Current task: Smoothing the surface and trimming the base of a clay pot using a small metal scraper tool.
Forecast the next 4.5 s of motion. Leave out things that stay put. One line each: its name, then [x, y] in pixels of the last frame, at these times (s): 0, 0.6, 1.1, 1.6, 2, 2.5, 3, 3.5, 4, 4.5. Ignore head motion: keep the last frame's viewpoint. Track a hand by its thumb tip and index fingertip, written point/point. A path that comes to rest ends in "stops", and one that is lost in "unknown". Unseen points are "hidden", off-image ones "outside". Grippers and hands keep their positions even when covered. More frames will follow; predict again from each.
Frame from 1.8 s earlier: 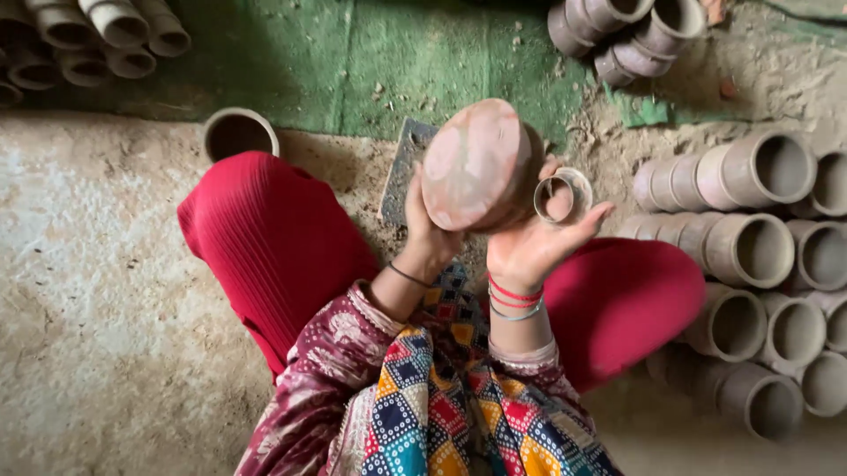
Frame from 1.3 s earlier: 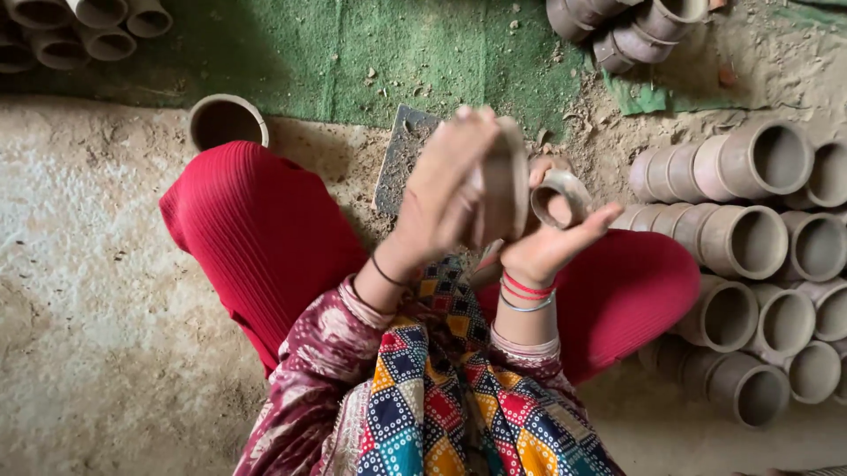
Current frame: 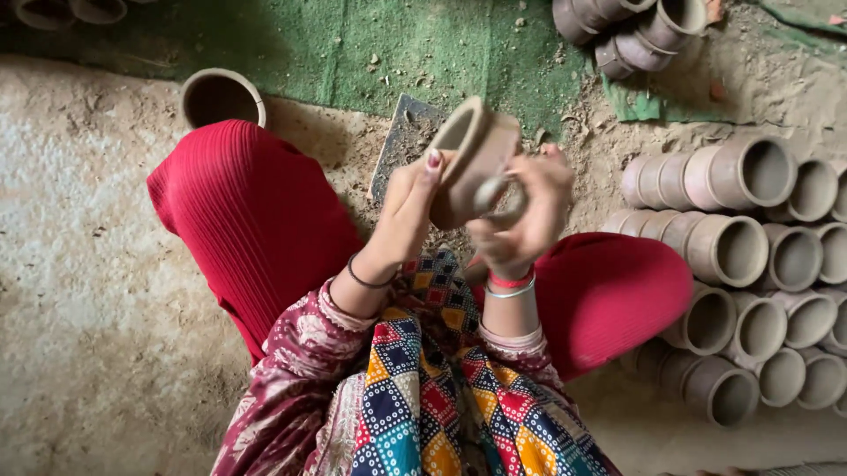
shallow grey clay pot: [474, 161] [465, 172] [487, 184] [474, 196] [481, 191] [511, 197] [531, 179] [538, 190] [529, 203] [472, 199]
metal ring scraper: [500, 198] [473, 205] [524, 183] [574, 161] [501, 212] hidden hidden hidden hidden [543, 211]
left hand: [432, 158]/[471, 165] [453, 172]/[469, 188] [469, 199]/[486, 157] [431, 172]/[437, 209] [442, 169]/[441, 216] [490, 215]/[501, 190] [485, 251]/[483, 197] [478, 230]/[482, 225] [487, 231]/[472, 242] [492, 241]/[466, 232]
right hand: [475, 229]/[512, 166] [434, 212]/[473, 168] [586, 161]/[563, 139] [587, 180]/[562, 138] [468, 229]/[513, 175] [544, 199]/[494, 148] [514, 172]/[468, 150] [535, 184]/[492, 151] [582, 205]/[527, 144] [540, 242]/[563, 189]

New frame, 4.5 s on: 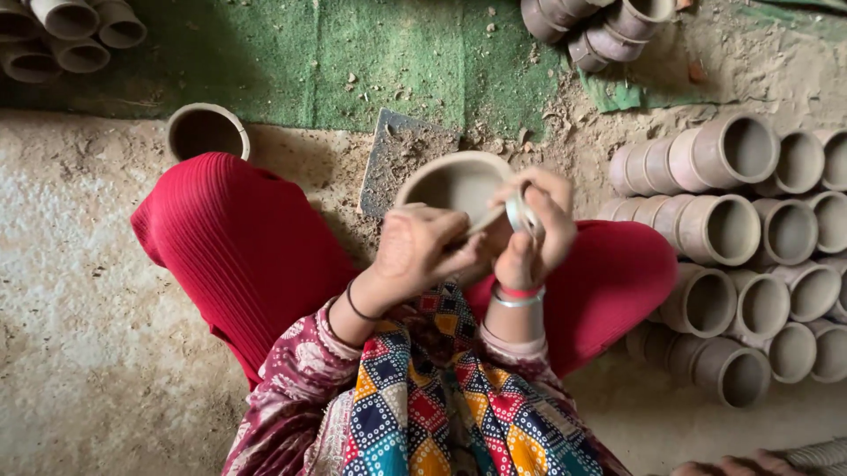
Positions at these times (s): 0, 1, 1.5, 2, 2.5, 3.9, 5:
shallow grey clay pot: [457, 205] [489, 217] [486, 217] [475, 231] [447, 201] [639, 302] [622, 285]
metal ring scraper: [521, 212] [562, 174] [467, 155] [529, 156] [472, 233] [367, 218] [385, 213]
left hand: [479, 245]/[454, 238] [452, 227]/[462, 218] [436, 226]/[428, 244] [442, 222]/[423, 242] [420, 194]/[412, 234] [349, 202]/[374, 208] [366, 182]/[393, 195]
right hand: [522, 241]/[538, 189] [568, 199]/[587, 151] [495, 158]/[461, 149] [549, 164]/[535, 128] [441, 250]/[474, 199] [614, 296]/[631, 297] [596, 282]/[604, 283]

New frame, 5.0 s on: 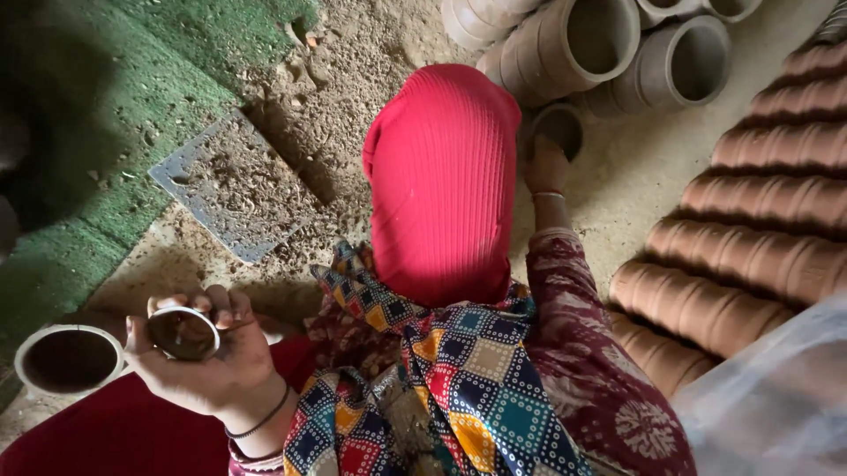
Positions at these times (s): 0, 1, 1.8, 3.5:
shallow grey clay pot: hidden outside [25, 186] [123, 314]
left hand: [125, 329]/[171, 312] [179, 270]/[140, 244] [98, 198]/[69, 188] [56, 259]/[113, 232]
right hand: [527, 148]/[536, 143] [207, 290]/[162, 250] [271, 315]/[258, 287] [195, 147]/[171, 158]

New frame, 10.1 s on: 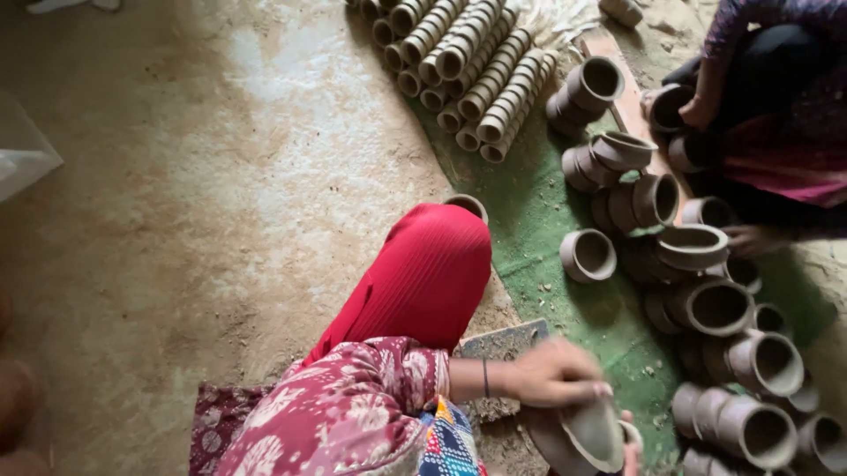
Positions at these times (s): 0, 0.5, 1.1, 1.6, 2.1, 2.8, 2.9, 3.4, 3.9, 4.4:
metal ring scraper: hidden outside outside outside outside [591, 474] outside outside outside outside
shallow grey clay pot: [577, 430] [585, 445] [598, 448] [583, 462] [600, 457] [559, 458] [571, 454] [597, 455] [567, 465] [598, 458]
left hand: [602, 403]/[602, 393] [549, 402]/[594, 393] [565, 409]/[621, 406] [561, 420]/[619, 438] [567, 413]/[627, 379] [558, 458]/[649, 445] [572, 461]/[655, 427] [563, 419]/[623, 405] [563, 435]/[616, 448] [558, 412]/[614, 403]

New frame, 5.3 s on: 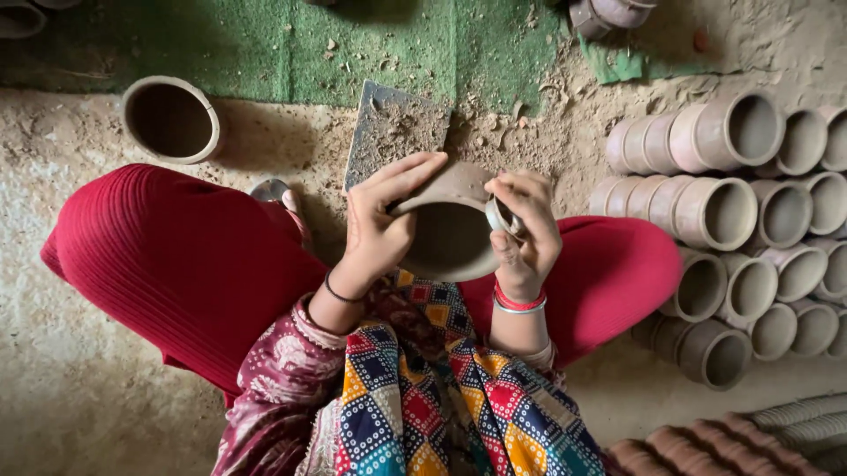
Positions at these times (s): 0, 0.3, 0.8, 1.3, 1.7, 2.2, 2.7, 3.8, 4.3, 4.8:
metal ring scraper: [503, 219] [532, 230] [537, 235] [491, 232] [523, 216] [536, 214] [472, 201] [489, 223] [516, 217] [546, 169]
shallow grey clay pot: [447, 222] [457, 221] [458, 221] [446, 238] [453, 237] [462, 208] [434, 232] [437, 231] [453, 218] [445, 230]
left hand: [403, 209]/[441, 156] [405, 208]/[439, 153] [406, 207]/[440, 155] [422, 214]/[463, 181] [427, 222]/[462, 154] [413, 217]/[434, 137] [419, 216]/[451, 167] [442, 207]/[421, 83] [399, 211]/[444, 144] [409, 205]/[443, 159]
right hand: [496, 235]/[494, 187] [530, 246]/[525, 203] [542, 248]/[535, 217] [474, 239]/[482, 207] [517, 212]/[513, 194] [515, 210]/[547, 182] [464, 208]/[463, 175] [469, 232]/[473, 196] [503, 218]/[517, 190] [534, 188]/[529, 159]

